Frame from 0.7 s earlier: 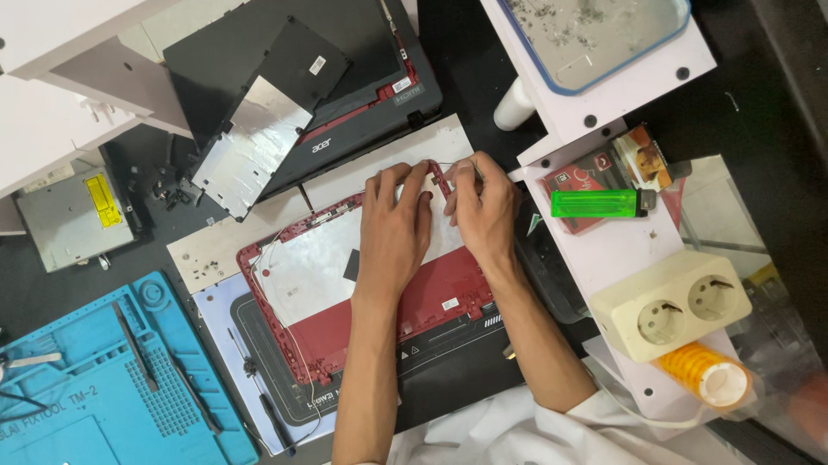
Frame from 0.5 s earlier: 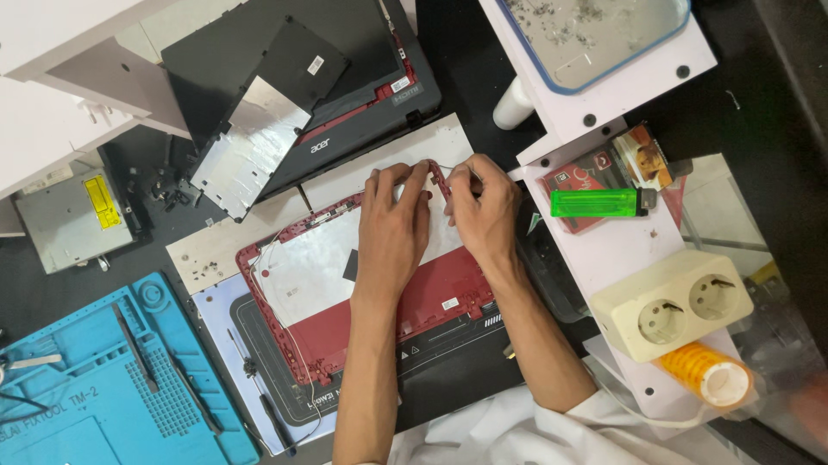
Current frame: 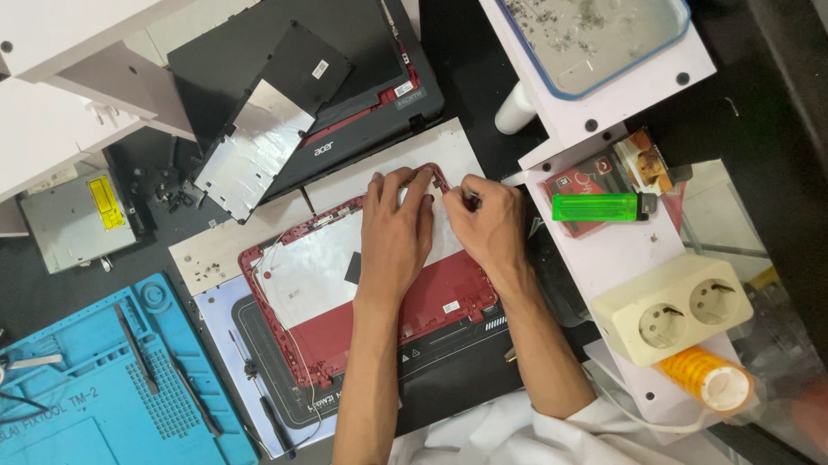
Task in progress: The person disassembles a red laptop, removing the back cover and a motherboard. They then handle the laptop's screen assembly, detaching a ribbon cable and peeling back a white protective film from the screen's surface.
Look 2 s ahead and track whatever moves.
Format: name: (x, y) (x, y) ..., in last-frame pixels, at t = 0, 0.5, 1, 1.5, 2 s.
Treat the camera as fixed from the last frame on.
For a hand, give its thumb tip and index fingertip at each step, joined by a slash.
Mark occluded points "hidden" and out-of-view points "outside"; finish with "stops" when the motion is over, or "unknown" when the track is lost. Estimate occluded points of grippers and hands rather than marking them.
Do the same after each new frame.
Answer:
thin white antenna wire: (444, 189) (456, 206) (457, 196) (448, 185) (447, 184)
right hand: (454, 187)/(467, 203) (444, 201)/(460, 214) (443, 193)/(457, 191) (448, 187)/(455, 181) (450, 187)/(457, 182)

